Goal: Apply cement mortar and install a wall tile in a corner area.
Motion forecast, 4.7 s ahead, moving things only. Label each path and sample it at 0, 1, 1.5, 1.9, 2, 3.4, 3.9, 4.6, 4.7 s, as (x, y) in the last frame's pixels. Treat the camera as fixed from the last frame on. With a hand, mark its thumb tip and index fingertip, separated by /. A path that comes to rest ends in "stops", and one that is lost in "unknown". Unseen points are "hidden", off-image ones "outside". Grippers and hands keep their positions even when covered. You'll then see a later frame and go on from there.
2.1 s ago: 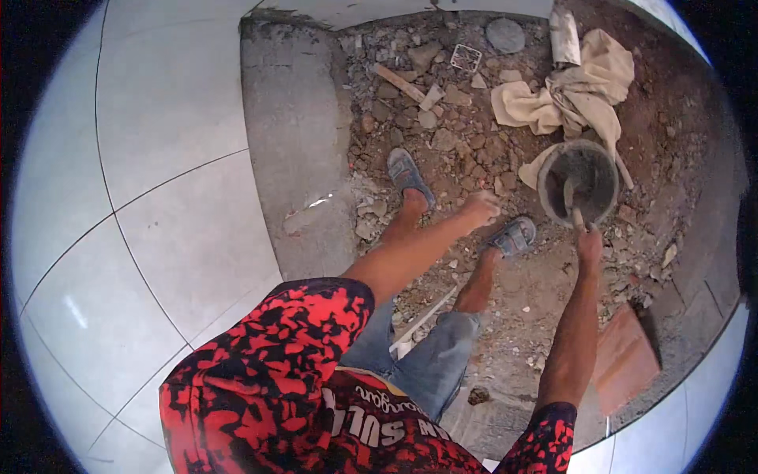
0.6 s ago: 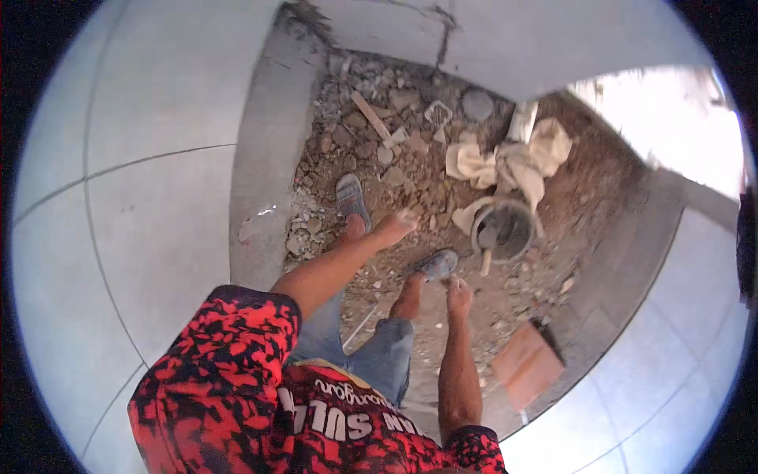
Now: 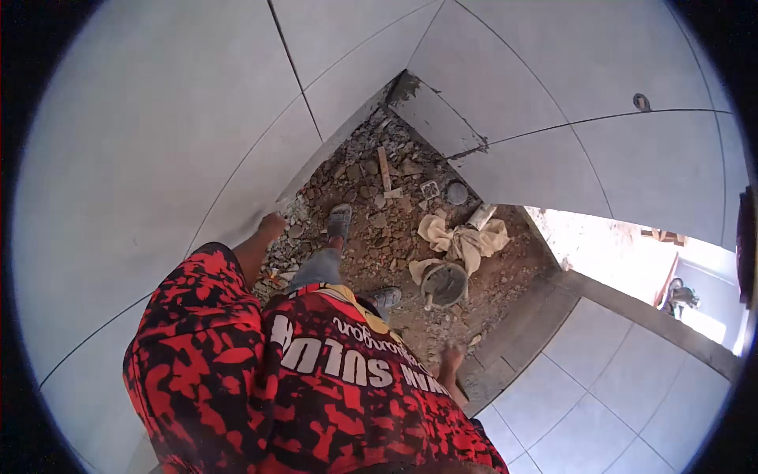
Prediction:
large white ceramic tile with terracotta back: (434, 399) (434, 399) (434, 399) (433, 396) (429, 395) (421, 394) (426, 383) (450, 286) (443, 264)
long straightedge stick: hidden hidden hidden hidden (228, 364) (224, 393) (210, 398) stops
left hand: (278, 231)/(276, 225) (305, 264)/(298, 256) (458, 288)/(451, 267) (293, 370)/(297, 364) (292, 383)/(290, 377) (343, 384)/(331, 379) (337, 349)/(325, 336) (405, 341)/(395, 317) (395, 325)/(383, 307)
right hand: (444, 345)/(449, 345) (355, 416)/(353, 416) (413, 421)/(416, 422) (446, 405)/(448, 407) (447, 400)/(451, 402) (413, 400)/(418, 395) (430, 409)/(433, 403) (466, 329)/(469, 322) (469, 305)/(473, 291)

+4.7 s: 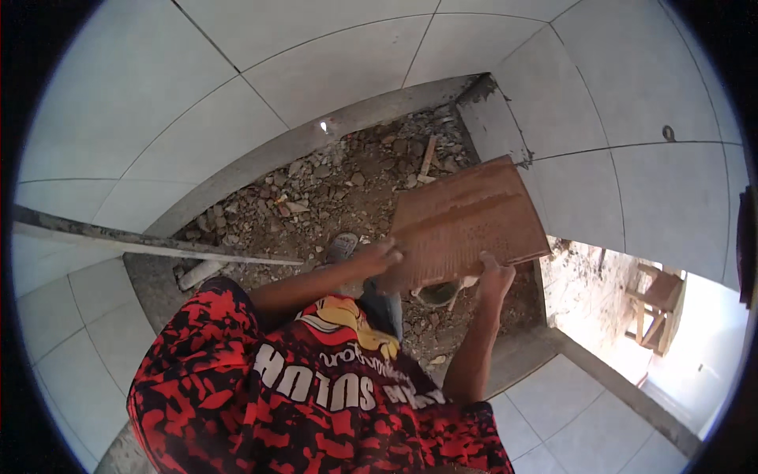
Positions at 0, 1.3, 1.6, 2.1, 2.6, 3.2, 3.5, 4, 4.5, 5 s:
large white ceramic tile with terracotta back: (464, 224) (409, 145) (390, 143) (409, 126) (416, 101) (417, 91) (420, 89) (420, 88) stops
left hand: (397, 257)/(389, 242) (385, 132)/(377, 127) (391, 121)/(383, 123) (385, 129)/(383, 126) (391, 117)/(388, 115) (396, 109)/(394, 106) (399, 109)/(398, 105) (400, 105)/(396, 101) (401, 100)/(393, 98) (401, 97)/(393, 97)
right hand: (486, 254)/(491, 246) (444, 168)/(433, 176) (410, 171)/(408, 182) (423, 147)/(412, 147) (430, 121)/(424, 120) (436, 111)/(431, 111) (437, 108)/(432, 108) stops

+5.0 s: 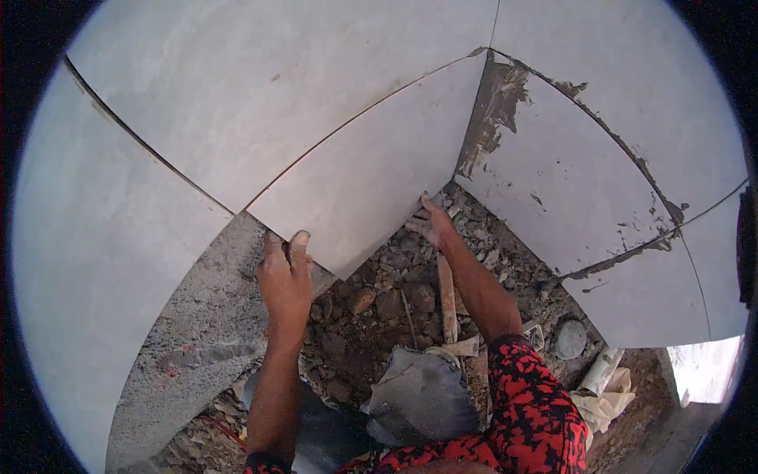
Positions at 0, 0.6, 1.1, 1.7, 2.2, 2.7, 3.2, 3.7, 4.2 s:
left hand: (301, 234)/(293, 237) (294, 233)/(291, 236) (285, 239)/(285, 240) (272, 237)/(275, 241) (272, 239)/(270, 243) (276, 237)/(280, 245) (286, 233)/(289, 238) (278, 238)/(282, 244) (269, 236)/(280, 244)

